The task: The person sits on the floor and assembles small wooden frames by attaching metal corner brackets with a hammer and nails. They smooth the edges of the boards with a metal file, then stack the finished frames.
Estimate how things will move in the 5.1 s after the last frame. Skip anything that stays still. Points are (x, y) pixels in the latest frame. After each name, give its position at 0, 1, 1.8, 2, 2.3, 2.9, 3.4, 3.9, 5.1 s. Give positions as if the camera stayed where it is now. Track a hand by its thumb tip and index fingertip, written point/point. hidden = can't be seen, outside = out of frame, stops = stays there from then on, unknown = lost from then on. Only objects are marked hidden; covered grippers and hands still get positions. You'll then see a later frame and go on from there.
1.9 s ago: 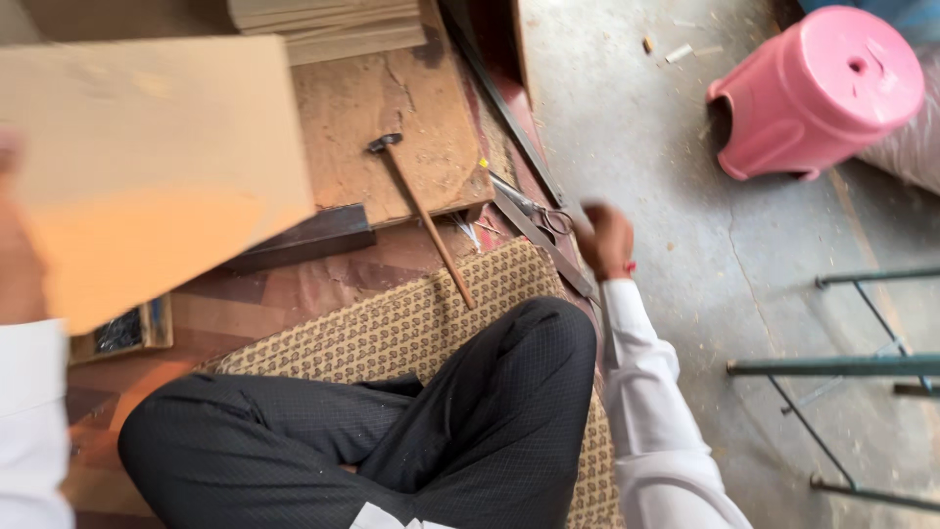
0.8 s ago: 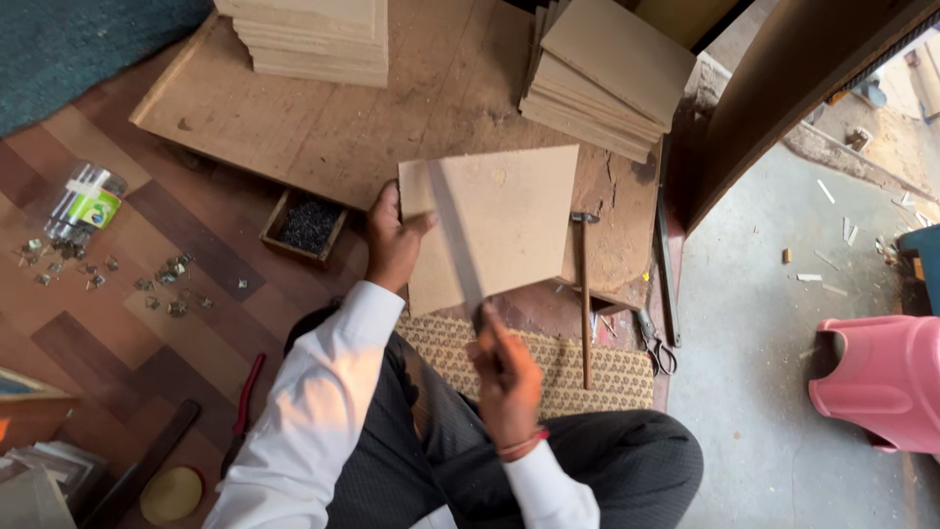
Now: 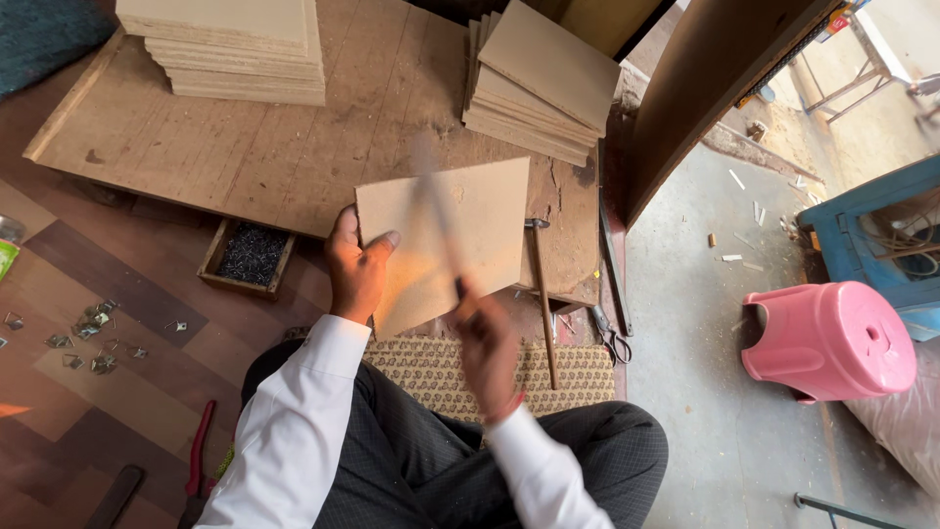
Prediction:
rectangular wooden board: (445, 240) (452, 232) (453, 248) (459, 239) (482, 230) (450, 263) (458, 269) stops
flat metal file: (441, 213) (375, 185) (550, 139) (571, 202) (608, 226) (435, 245) (511, 176) (496, 177) (488, 184)
left hand: (393, 233)/(384, 208) (392, 228)/(385, 200) (408, 190)/(396, 205) (459, 162)/(428, 132) (429, 261)/(423, 236) (419, 262)/(406, 263) (434, 268)/(419, 270) stops
right hand: (456, 316)/(463, 280) (413, 291)/(419, 254) (539, 244)/(563, 229) (538, 239)/(550, 229) (556, 236)/(561, 250) (445, 333)/(460, 298) (512, 229)/(515, 212) (524, 228)/(518, 212) (515, 252)/(516, 231)

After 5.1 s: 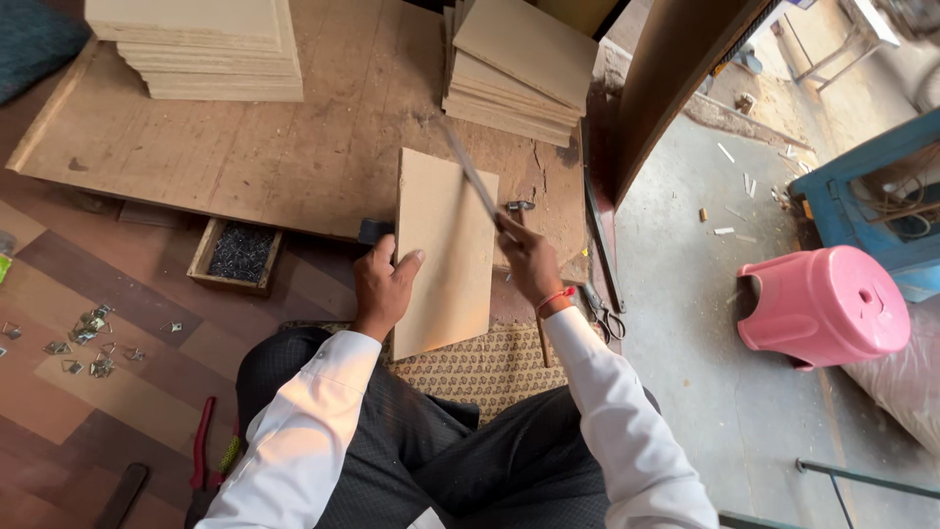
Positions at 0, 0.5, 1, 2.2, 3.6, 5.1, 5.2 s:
rectangular wooden board: (445, 253) (446, 250) (437, 232) (436, 218) (431, 183) stops
flat metal file: (470, 169) (488, 204) (599, 226) (594, 283) stops
left hand: (421, 251)/(409, 252) (418, 250)/(407, 250) (392, 227)/(386, 236) (371, 213)/(376, 212) (377, 246)/(371, 228) (364, 241)/(365, 220) (368, 240)/(366, 222)
right hand: (501, 234)/(502, 214) (496, 262)/(502, 243) (604, 260)/(611, 253) (514, 273)/(503, 261) (468, 268)/(479, 246) (473, 269)/(471, 252) (474, 272)/(474, 252)

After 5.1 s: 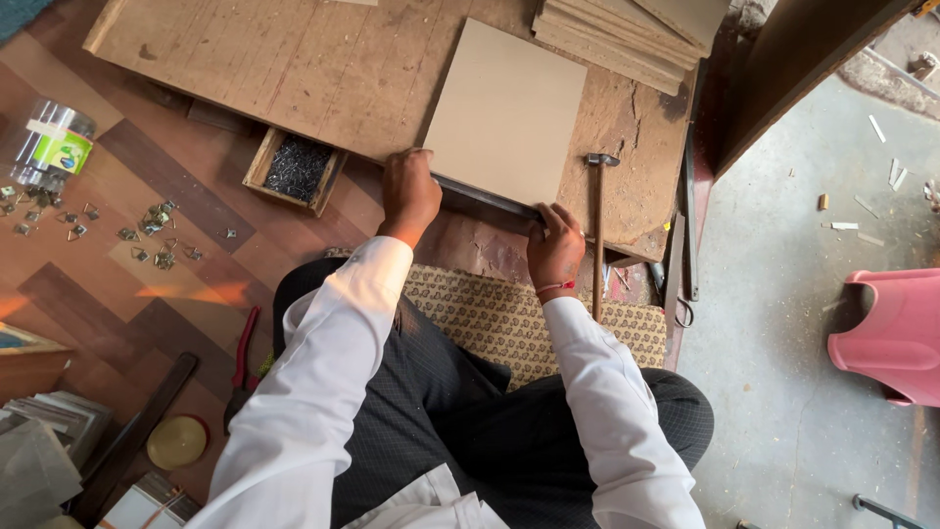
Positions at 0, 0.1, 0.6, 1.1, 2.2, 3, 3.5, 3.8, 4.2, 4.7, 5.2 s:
small metal hanger bracket: hidden hidden hidden hidden (479, 227) (488, 198) stops
left hand: (425, 174)/(430, 152) (429, 174)/(431, 153) (430, 157)/(415, 135) (227, 223)/(227, 209) (478, 214)/(480, 217) (299, 191)/(308, 184) (303, 169)/(303, 172) (369, 152)/(375, 150) (484, 184)/(485, 184) (485, 194)/(487, 194) (487, 195)/(490, 196)
right hand: (536, 223)/(538, 204) (537, 226)/(541, 204) (545, 216)/(560, 201) (468, 272)/(470, 258) (485, 229)/(477, 228) (489, 207)/(483, 213) (489, 206)/(484, 214) (489, 204)/(486, 214) (490, 203)/(483, 210) (489, 208)/(481, 210) (501, 219)/(501, 216)

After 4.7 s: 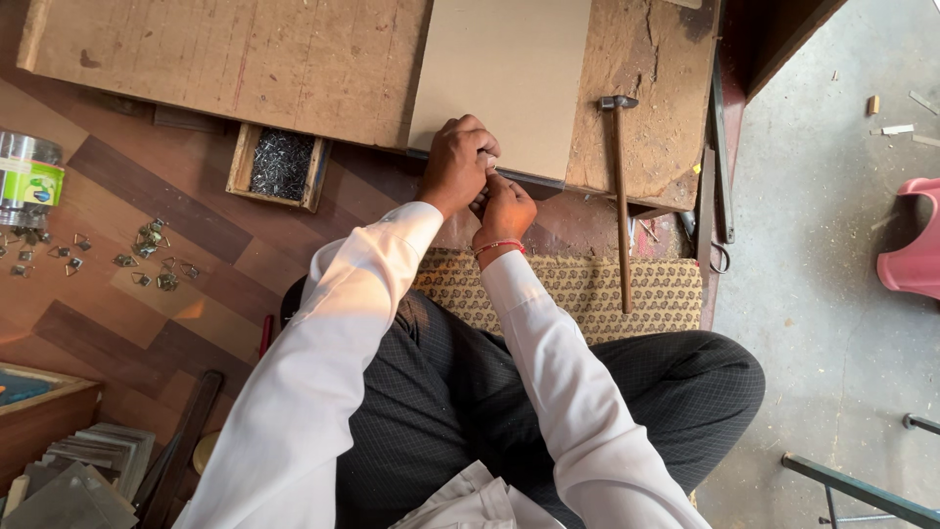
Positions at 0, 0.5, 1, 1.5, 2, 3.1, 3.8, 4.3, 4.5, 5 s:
wooden-handled hammer: (623, 203) (623, 203) (606, 175) (530, 230) (562, 211) (551, 231) (543, 240) (539, 244) (536, 246) (529, 247)
left hand: (488, 157)/(490, 157) (490, 158)/(493, 159) (490, 154)/(493, 157) (491, 155)/(491, 157) (492, 151)/(494, 153) (369, 106)/(364, 113) (287, 179)/(295, 171) (280, 165)/(282, 166) (284, 146)/(280, 145) (473, 130)/(478, 132)
right hand: (494, 171)/(486, 175) (509, 182)/(509, 179) (582, 239)/(587, 224) (539, 287)/(553, 262) (557, 280)/(573, 255) (546, 283)/(554, 263) (537, 277)/(530, 261) (533, 277)/(526, 260) (532, 280)/(523, 265) (528, 279)/(517, 266)

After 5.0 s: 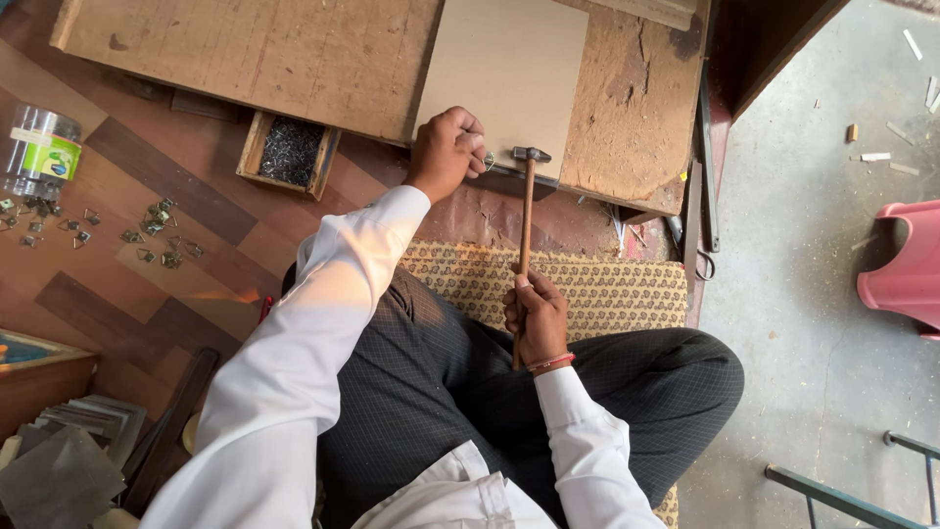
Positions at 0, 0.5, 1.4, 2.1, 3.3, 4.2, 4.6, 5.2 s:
wooden-handled hammer: (524, 244) (522, 245) (522, 228) (541, 213) (547, 225) (535, 229) (547, 225) (526, 237)
left hand: (475, 131)/(479, 133) (482, 151)/(480, 153) (487, 155)/(486, 157) (487, 157)/(486, 158) (478, 159)/(471, 157) (478, 151)/(471, 168) stops
right hand: (522, 276)/(512, 264) (519, 275)/(508, 265) (523, 280)/(536, 263) (539, 278)/(553, 257) (540, 276)/(551, 259) (536, 285)/(547, 257) (544, 284)/(560, 258) (535, 292)/(542, 255)

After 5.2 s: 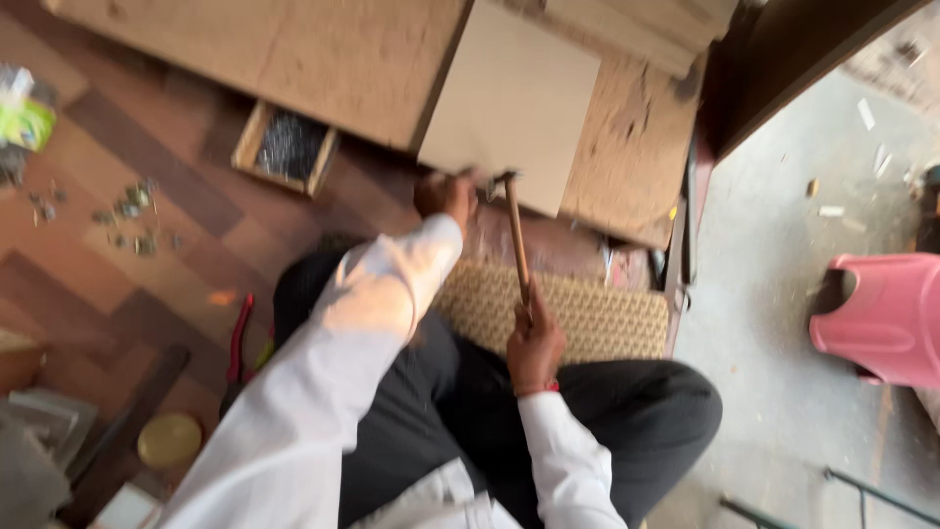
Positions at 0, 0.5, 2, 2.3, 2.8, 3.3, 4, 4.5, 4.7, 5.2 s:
rectangular wooden board: (508, 109) (507, 107) (512, 105) (513, 100) (512, 98) (511, 99) (510, 99) (513, 94) (526, 94) (572, 136)
wooden-handled hammer: (520, 257) (576, 258) (531, 233) (537, 229) (527, 244) (532, 226) (530, 233) (587, 246) (588, 242) hidden
left hand: (475, 167)/(468, 179) (484, 171)/(479, 183) (464, 154)/(410, 121) (467, 148)/(419, 126) (469, 149)/(418, 125) (467, 152)/(422, 137) (465, 147)/(417, 128) (450, 128)/(427, 133) (464, 128)/(455, 131) (528, 200)/(529, 196)
right hand: (524, 312)/(535, 276) (561, 293)/(568, 272) (534, 293)/(549, 267) (536, 287)/(551, 262) (537, 294)/(543, 266) (532, 279)/(540, 258) (540, 285)/(545, 264) (577, 268)/(570, 259) (576, 261)/(609, 253) (595, 209)/(582, 195)

